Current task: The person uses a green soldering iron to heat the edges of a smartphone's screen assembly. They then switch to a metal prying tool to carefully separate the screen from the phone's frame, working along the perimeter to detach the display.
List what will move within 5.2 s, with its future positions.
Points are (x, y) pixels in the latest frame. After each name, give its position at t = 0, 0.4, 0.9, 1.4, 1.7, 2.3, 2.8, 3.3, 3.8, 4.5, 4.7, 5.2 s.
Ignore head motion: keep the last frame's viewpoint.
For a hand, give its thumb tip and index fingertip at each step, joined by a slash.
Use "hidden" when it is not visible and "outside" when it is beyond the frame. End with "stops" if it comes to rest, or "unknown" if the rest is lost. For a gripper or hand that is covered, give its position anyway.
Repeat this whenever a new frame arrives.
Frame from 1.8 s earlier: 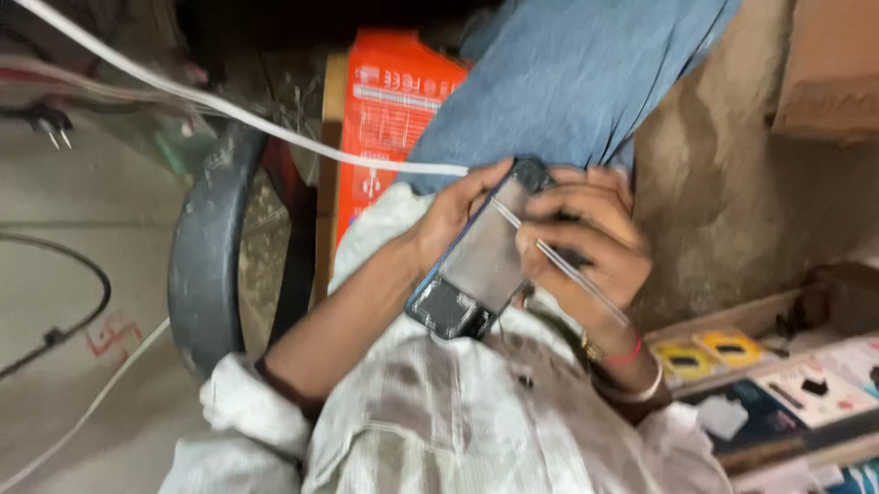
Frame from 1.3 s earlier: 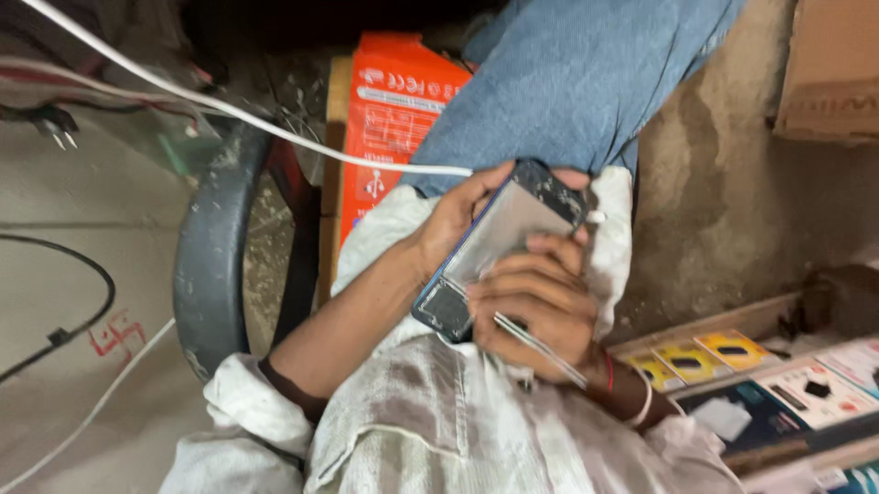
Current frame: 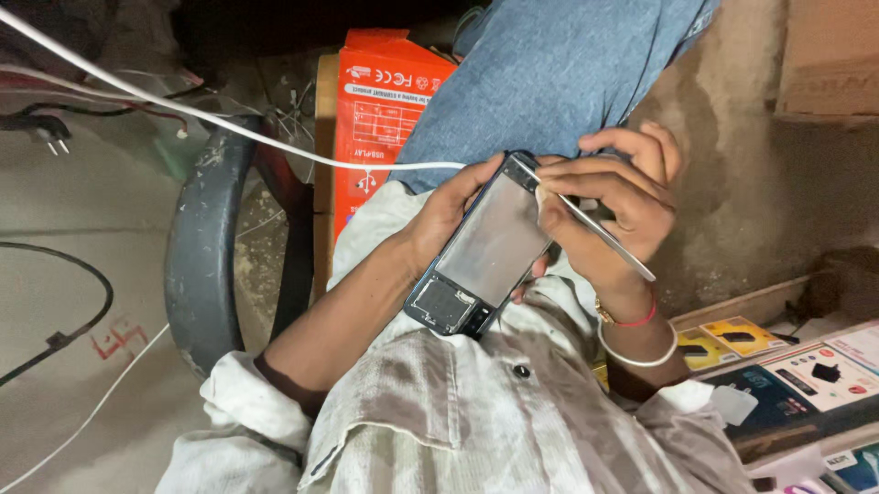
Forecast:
opened smartphone body: (486, 244) (478, 252) (485, 253) (493, 266) (523, 220) outside outside outside outside outside outside outside
metal tweezers (prying tool): (588, 222) (557, 268) (533, 308) (608, 244) (656, 202) hidden hidden hidden outside hidden outside hidden
left hand: (500, 153)/(562, 189) (496, 166)/(561, 190) (491, 164)/(558, 179) (501, 181)/(548, 237) (497, 273)/(538, 201) (609, 55)/outside outside outside outside outside outside outside
right hand: (522, 227)/(534, 211) (504, 252)/(516, 238) (482, 283)/(492, 269) (552, 236)/(565, 218) (587, 182)/(608, 165) unknown

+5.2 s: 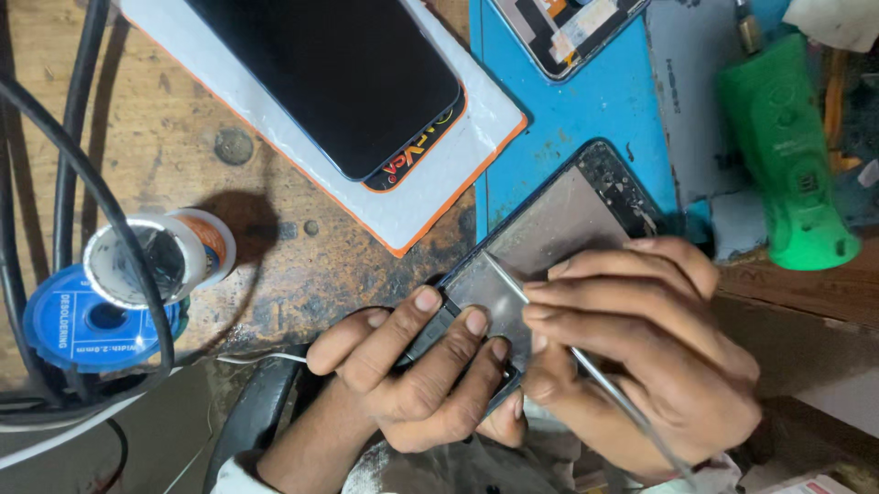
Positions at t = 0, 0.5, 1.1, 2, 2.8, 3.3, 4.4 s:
opened smartphone body: (525, 276) (528, 279) (529, 265) (549, 271) (519, 292) (539, 303) (545, 285)
metal tweezers (prying tool): (588, 365) (590, 360) (645, 301) (596, 398) (526, 424) (543, 424) (512, 426)
left hand: (506, 392)/(501, 351) (505, 396)/(504, 352) (509, 390)/(505, 348) (527, 438)/(502, 364) (509, 437)/(435, 438) (524, 443)/(442, 442) (509, 395)/(395, 385)
right hand: (533, 326)/(573, 280) (570, 282)/(590, 252) (586, 264)/(607, 243) (521, 372)/(550, 330) (510, 360)/(534, 328) (535, 349)/(552, 332) (485, 400)/(506, 367)

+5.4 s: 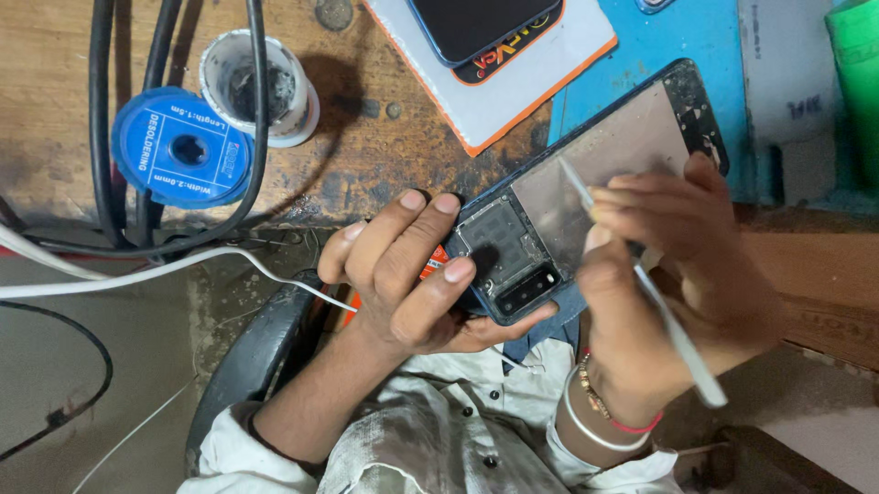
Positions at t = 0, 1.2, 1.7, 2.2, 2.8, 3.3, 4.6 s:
metal tweezers (prying tool): (641, 279) (615, 309) (626, 297) (605, 322) (738, 212) (763, 190) (706, 196)
left hand: (538, 311)/(459, 261) (541, 301)/(461, 270) (537, 310)/(465, 272) (553, 312)/(467, 275) (558, 316)/(462, 273) (557, 313)/(454, 269) (554, 310)/(449, 267)
right hand: (562, 246)/(581, 226) (560, 255)/(581, 247) (558, 254)/(583, 240) (579, 246)/(606, 230) (702, 162)/(709, 148) (708, 141)/(717, 131) (660, 163)/(677, 147)

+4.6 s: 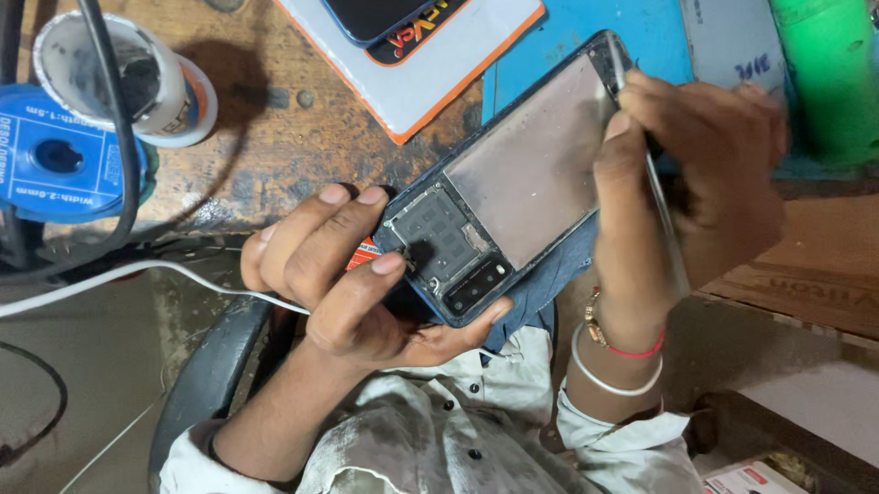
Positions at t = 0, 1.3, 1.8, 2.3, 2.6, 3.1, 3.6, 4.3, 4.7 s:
opened smartphone body: (511, 181) (537, 165) (578, 232) (565, 249) (575, 239) (570, 230) (558, 229) (557, 236) (559, 237)
metal tweezers (prying tool): (648, 167) (613, 224) (650, 299) (646, 210) (694, 211) (668, 184) (626, 206) (634, 206) (696, 189)
left hand: (509, 297)/(387, 263) (481, 302)/(456, 252) (532, 376)/(552, 380) (549, 349)/(600, 340) (547, 345)/(597, 331) (544, 339)/(582, 315) (545, 334)/(582, 309) (538, 339)/(583, 322) (545, 341)/(586, 320)
right hand: (601, 136)/(617, 118) (555, 189)/(571, 162) (570, 272)/(591, 238) (575, 157)/(599, 133) (617, 152)/(645, 127) (604, 166)/(642, 151) (564, 187)/(587, 155) (575, 176)/(615, 156) (598, 145)/(642, 130)

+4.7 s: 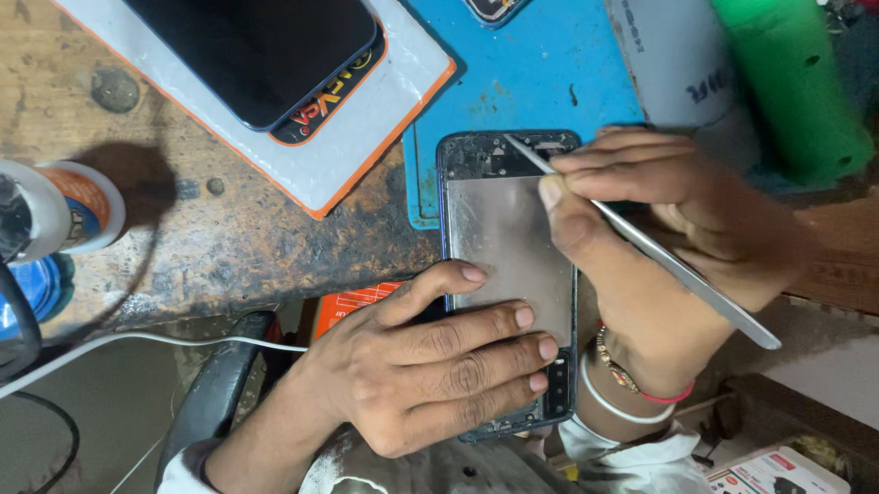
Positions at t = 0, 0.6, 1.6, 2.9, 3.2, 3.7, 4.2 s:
opened smartphone body: (510, 284) (521, 285) (521, 289) (521, 294) (522, 291) (532, 299) (533, 302)
metal tweezers (prying tool): (637, 239) (647, 212) (619, 221) (744, 221) (742, 130) (749, 136) (760, 263)
left hand: (497, 392)/(535, 372) (494, 395)/(540, 378) (509, 402)/(543, 382) (507, 404)/(544, 382) (505, 403)/(542, 384) (502, 409)/(551, 393) (499, 414)/(550, 397)
right hand: (542, 192)/(579, 180) (543, 158)/(577, 144) (490, 185)/(527, 171) (635, 157)/(709, 94) (618, 144)/(705, 85) (637, 142)/(657, 133) (654, 220)/(686, 231)

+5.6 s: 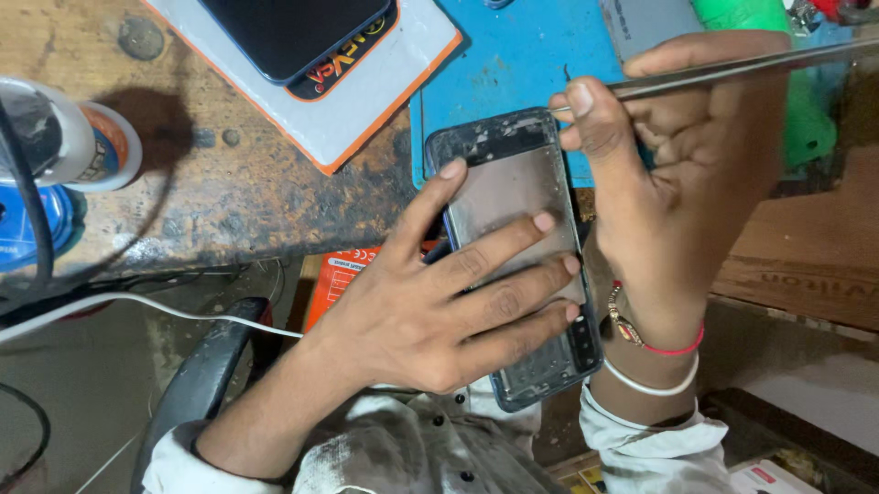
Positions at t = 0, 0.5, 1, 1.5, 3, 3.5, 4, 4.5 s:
opened smartphone body: (512, 258) (508, 273) (505, 272) (503, 283) (467, 221) (469, 213) (472, 211) (461, 202)
metal tweezers (prying tool): (714, 74) (684, 211) (691, 260) (687, 242) (703, 211) (703, 191) (704, 167) (715, 217)
left hand: (524, 321)/(560, 303) (531, 321)/(564, 302) (527, 323)/(559, 308) (526, 334)/(559, 320) (520, 272)/(528, 275) (526, 263)/(530, 280) (526, 263)/(533, 276) (520, 259)/(538, 259)
right hand: (595, 95)/(648, 79) (586, 195)/(610, 188) (584, 214)/(605, 212) (583, 206)/(589, 219) (613, 204)/(644, 194) (593, 184)/(618, 177) (603, 173)/(655, 162) (602, 216)/(636, 211)

